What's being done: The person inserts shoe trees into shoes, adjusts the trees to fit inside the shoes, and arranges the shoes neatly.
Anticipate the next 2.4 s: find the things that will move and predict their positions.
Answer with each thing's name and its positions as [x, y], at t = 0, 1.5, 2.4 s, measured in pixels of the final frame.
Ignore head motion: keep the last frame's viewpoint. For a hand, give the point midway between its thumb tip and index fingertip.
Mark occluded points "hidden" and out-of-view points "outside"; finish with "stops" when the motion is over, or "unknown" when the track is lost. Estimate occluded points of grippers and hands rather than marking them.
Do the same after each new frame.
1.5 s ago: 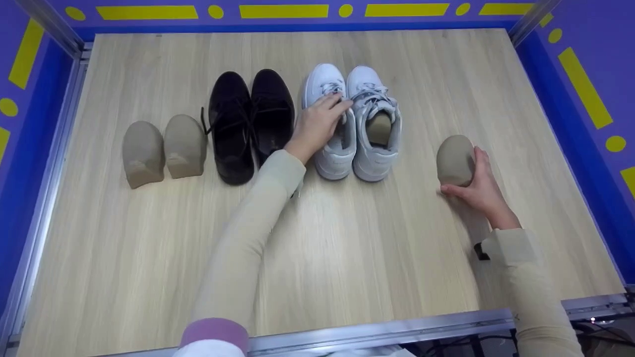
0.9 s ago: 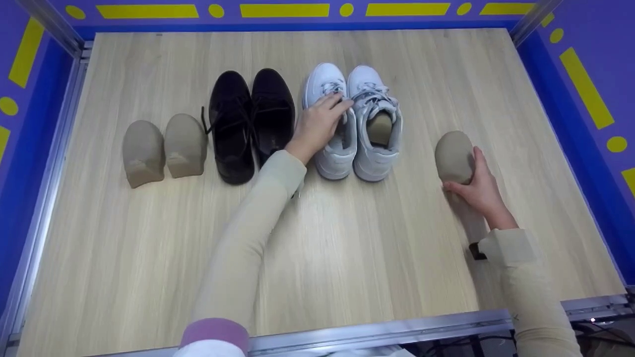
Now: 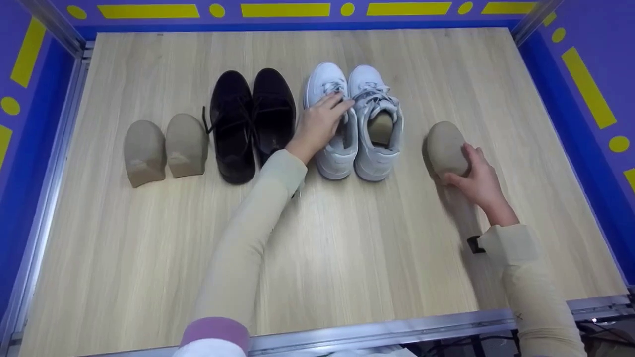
beige shoe tree: [447, 150] [437, 128] [421, 129]
left hand: [350, 112] [350, 107] [344, 124]
right hand: [459, 163] [447, 147] [432, 145]

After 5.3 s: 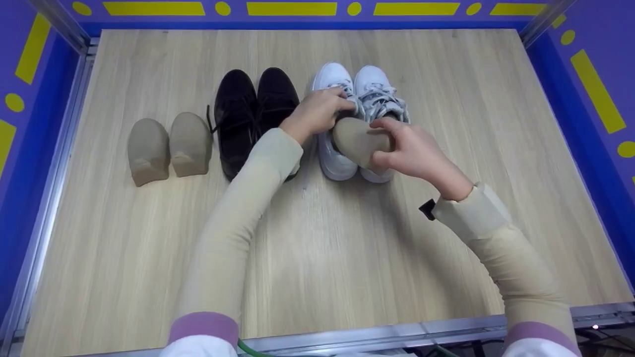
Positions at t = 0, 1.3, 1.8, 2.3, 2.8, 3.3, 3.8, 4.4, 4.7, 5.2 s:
beige shoe tree: [360, 142] [344, 134] [343, 132] [341, 133] [350, 128] [348, 126] stops
right hand: [377, 146] [358, 136] [358, 132] [355, 131] [354, 130] stops

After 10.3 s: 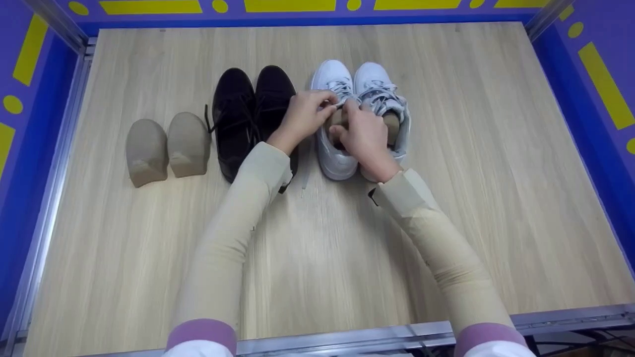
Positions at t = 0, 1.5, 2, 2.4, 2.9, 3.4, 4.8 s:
left hand: [340, 111] [341, 111] [341, 111] [341, 111] [340, 111] [340, 113] [336, 124]
right hand: [343, 126] [344, 124] [341, 126] [342, 126] [344, 127] [344, 125] [355, 122]

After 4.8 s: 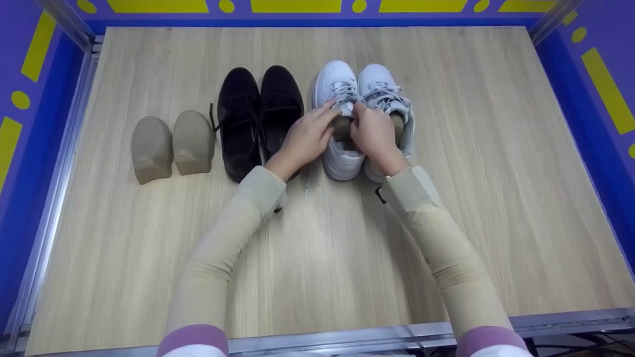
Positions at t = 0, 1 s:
left hand: [340, 124] [277, 136]

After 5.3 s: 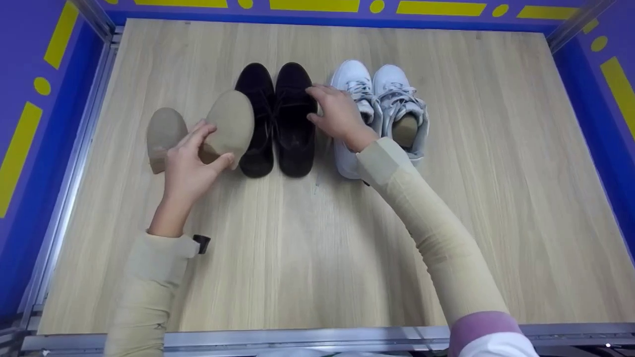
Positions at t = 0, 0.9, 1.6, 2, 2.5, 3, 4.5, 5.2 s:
beige shoe tree: [227, 127] [265, 139] [281, 138] [289, 135] [294, 133] [297, 129] [295, 120] [296, 120]
left hand: [229, 146] [265, 155] [280, 150] [291, 144] [297, 140] [303, 137] [303, 114] [301, 113]

